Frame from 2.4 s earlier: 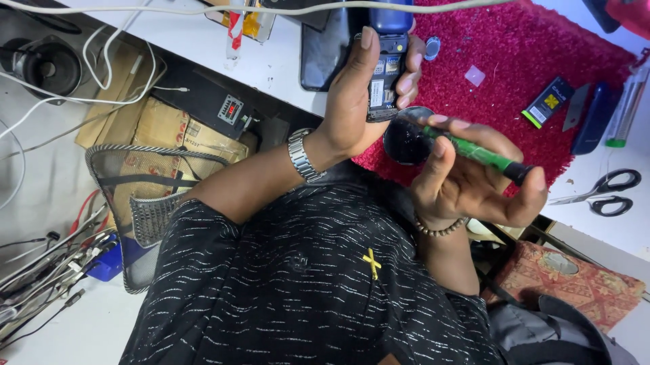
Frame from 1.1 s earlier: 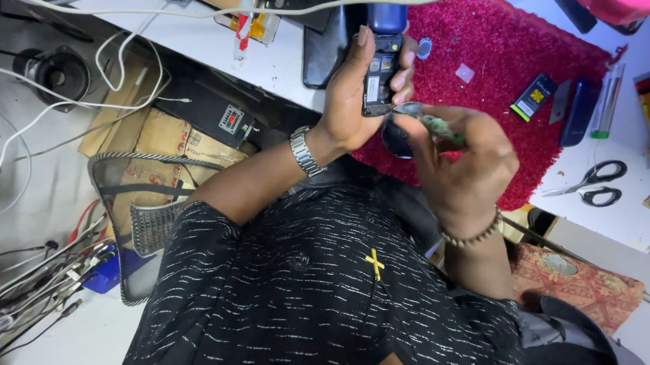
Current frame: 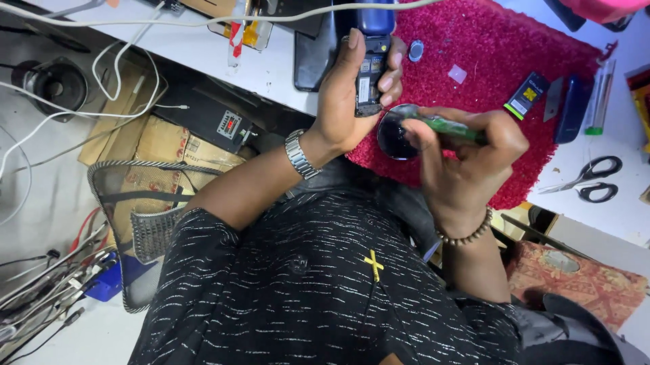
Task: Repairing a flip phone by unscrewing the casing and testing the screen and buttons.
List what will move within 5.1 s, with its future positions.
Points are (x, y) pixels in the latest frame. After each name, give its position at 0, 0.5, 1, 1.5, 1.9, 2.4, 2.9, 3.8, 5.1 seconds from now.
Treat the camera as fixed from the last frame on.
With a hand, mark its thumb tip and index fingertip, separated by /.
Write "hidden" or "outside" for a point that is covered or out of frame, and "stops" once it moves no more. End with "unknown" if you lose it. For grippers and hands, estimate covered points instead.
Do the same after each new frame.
blue flip phone: (375, 41) (381, 43) (380, 45) (386, 53) (397, 69) (396, 80) (428, 97) (424, 90) (423, 91)
green screwdriver: (439, 125) (453, 140) (543, 142) (588, 89) (558, 83) stops
small green and white SIM card: hidden hidden (457, 139) (457, 139) (457, 139) (460, 154) (463, 171) (405, 123) hidden
left hand: (357, 34)/(390, 45) (364, 42)/(402, 46) (366, 45)/(401, 41) (359, 47)/(411, 54) (379, 64)/(422, 64) (375, 74)/(422, 75) (409, 94)/(454, 89) (406, 89)/(455, 108) (405, 90)/(447, 103)
right hand: (406, 129)/(471, 126) (424, 124)/(489, 139) (607, 154)/(600, 153) (592, 105)/(603, 121) (561, 119)/(550, 123) (463, 152)/(468, 151) (463, 175)/(485, 171) (406, 155)/(407, 127) (434, 148)/(419, 128)

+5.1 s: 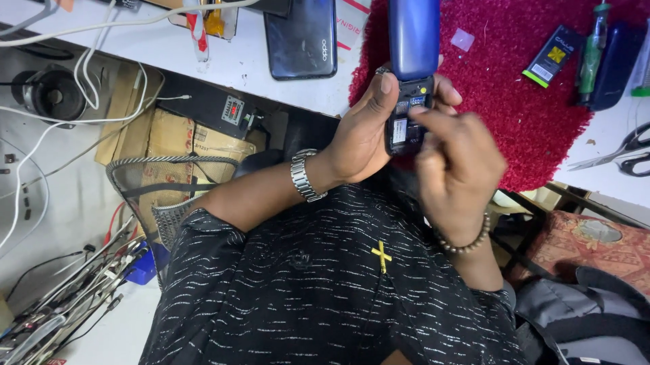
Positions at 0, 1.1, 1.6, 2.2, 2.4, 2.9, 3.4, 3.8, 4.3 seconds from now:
small green and white SIM card: hidden hidden hidden hidden (456, 139) (447, 135) (398, 104) (399, 108) (400, 116)
left hand: (390, 79)/(444, 88) (391, 75)/(446, 86) (389, 75)/(434, 65) (389, 77)/(450, 73) (388, 74)/(451, 67) (393, 74)/(453, 73) (388, 73)/(451, 77) (389, 72)/(454, 85) (387, 77)/(450, 83)
right hand: (435, 138)/(416, 116) (410, 106)/(416, 105) (424, 90)/(433, 84) (419, 144)/(409, 122) (458, 145)/(484, 139) (456, 137)/(459, 133) (445, 123)/(444, 122) (410, 121)/(417, 109) (405, 120)/(416, 117)

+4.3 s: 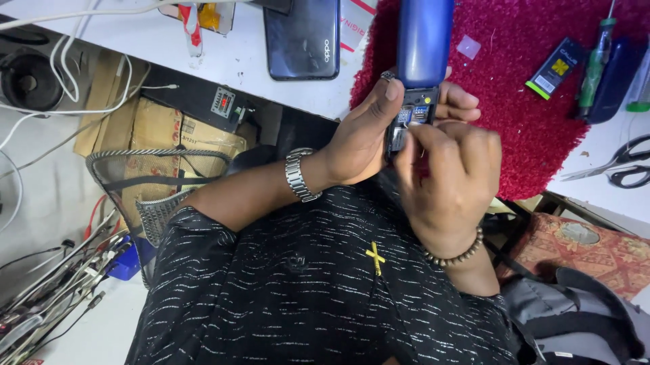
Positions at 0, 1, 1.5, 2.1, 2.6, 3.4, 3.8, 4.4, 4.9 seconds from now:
small green and white SIM card: (407, 126) (400, 125) (401, 122) (403, 119) (405, 116) (403, 114) (406, 112) (406, 114) (405, 118)
left hand: (398, 86)/(460, 95) (395, 82)/(456, 77) (396, 82)/(461, 90) (394, 85)/(464, 101) (396, 87)/(465, 102) (398, 82)/(463, 98) (397, 83)/(465, 97) (399, 82)/(451, 75) (399, 83)/(443, 77)
right hand: (411, 129)/(422, 127) (420, 127)/(425, 122) (418, 131)/(422, 123) (407, 130)/(414, 124) (409, 124)/(416, 117) (425, 122)/(419, 108) (422, 132)/(408, 119) (432, 118)/(429, 113) (433, 120)/(416, 108)

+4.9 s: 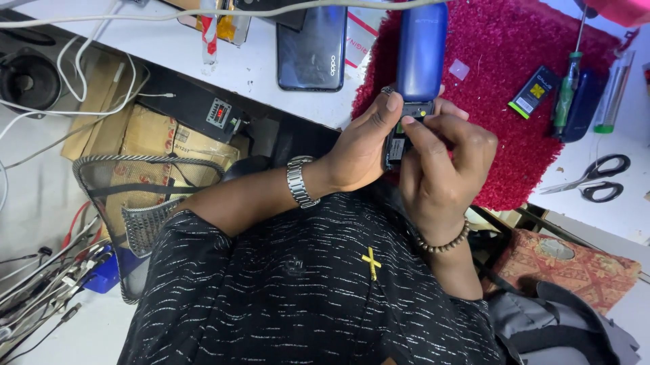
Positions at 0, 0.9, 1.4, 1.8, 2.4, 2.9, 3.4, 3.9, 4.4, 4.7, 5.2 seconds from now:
blue flip phone: (417, 99) (419, 98) (417, 98) (417, 98) (417, 97) (412, 95) (409, 90) (375, 62) (389, 73) (412, 95) (397, 88)
green screwdriver: (570, 80) (570, 80) (570, 80) (570, 80) (570, 80) (570, 80) (570, 80) (570, 80) (570, 80) (570, 103) (616, 113)
small green and white SIM card: (401, 128) (403, 124) (402, 126) (402, 126) (402, 122) (398, 121) (395, 120) (360, 97) (368, 104) (394, 119) (380, 115)
round metal disc: hidden hidden hidden hidden hidden hidden hidden (399, 131) (528, 157) (459, 138) (459, 138)
left hand: (396, 97)/(434, 93) (399, 94)/(454, 110) (397, 98)/(451, 108) (399, 99)/(450, 107) (396, 96)/(452, 110) (392, 94)/(444, 98) (386, 88)/(444, 84) (351, 53)/(411, 57) (370, 62)/(420, 75) (400, 86)/(435, 92) (379, 79)/(424, 88)
right hand: (426, 130)/(411, 119) (420, 139)/(410, 128) (408, 132)/(422, 128) (410, 130)/(423, 125) (415, 142)/(407, 124) (404, 147)/(399, 128) (455, 180)/(453, 172) (366, 151)/(419, 116) (573, 169)/(537, 179) (586, 137)/(577, 147) outside

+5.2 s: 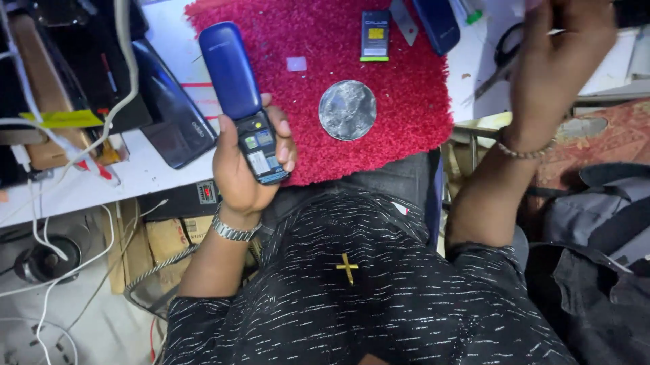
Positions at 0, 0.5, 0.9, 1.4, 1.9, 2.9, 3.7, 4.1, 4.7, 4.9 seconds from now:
blue flip phone: (247, 115) (247, 115) (244, 113) (245, 107) (252, 103) (264, 106) (232, 115) (224, 118) (232, 114) (234, 114)
green screwdriver: (449, 1) outside stops
small green and white SIM card: (251, 143) (253, 141) (249, 141) (249, 135) hidden hidden (243, 145) (235, 146) (244, 141) (244, 143)
black and green phone battery: (375, 35) (378, 27) outside (369, 57) (369, 57) (369, 57) (355, 40) (410, 70) (355, 100) (326, 126)
blue phone back cover: (437, 20) (437, 20) (437, 20) (438, 0) (438, 17) (443, 21) (409, 16) stops
left hand: (225, 119)/(272, 99) (225, 117)/(271, 100) (223, 117)/(270, 100) (224, 111)/(271, 89) (233, 107)/(282, 88) (239, 107)/(293, 97) (193, 131)/(262, 98) (187, 133)/(251, 97) (191, 131)/(260, 87) (194, 134)/(263, 90)
right hand: outside/(540, 13) (367, 46)/(383, 11) outside (429, 26)/(459, 6) (425, 37)/outside (440, 37)/outside (354, 52)/(352, 27) (418, 68)/(423, 29) (357, 98)/(372, 67) (315, 132)/(332, 112)

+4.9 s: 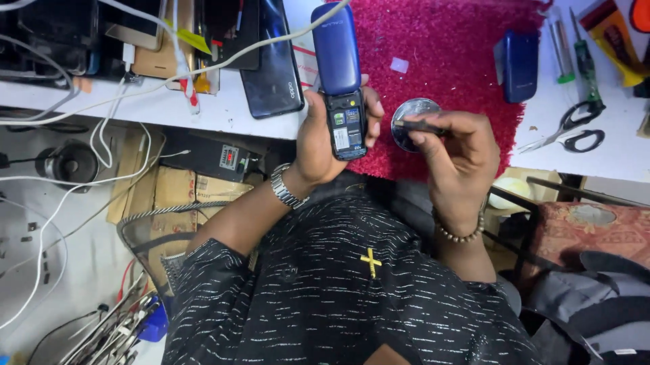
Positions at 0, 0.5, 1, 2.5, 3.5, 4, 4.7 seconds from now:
black and green phone battery: (421, 128) (404, 133) (350, 133) hidden hidden hidden (346, 129)
blue phone back cover: (520, 66) (520, 66) (520, 66) (349, 108) (349, 120) (352, 124) (412, 123)
left hand: (303, 95)/(372, 80) (308, 97)/(375, 82) (321, 93)/(376, 95) (311, 102)/(380, 78) (303, 112)/(370, 94) (300, 118)/(366, 90) (296, 109)/(366, 78)
right hand: (410, 130)/(433, 118) (401, 135)/(412, 115) (353, 126)/(360, 127) (335, 148)/(339, 119) (342, 156)/(347, 130) (345, 157)/(349, 136) (433, 142)/(417, 116)

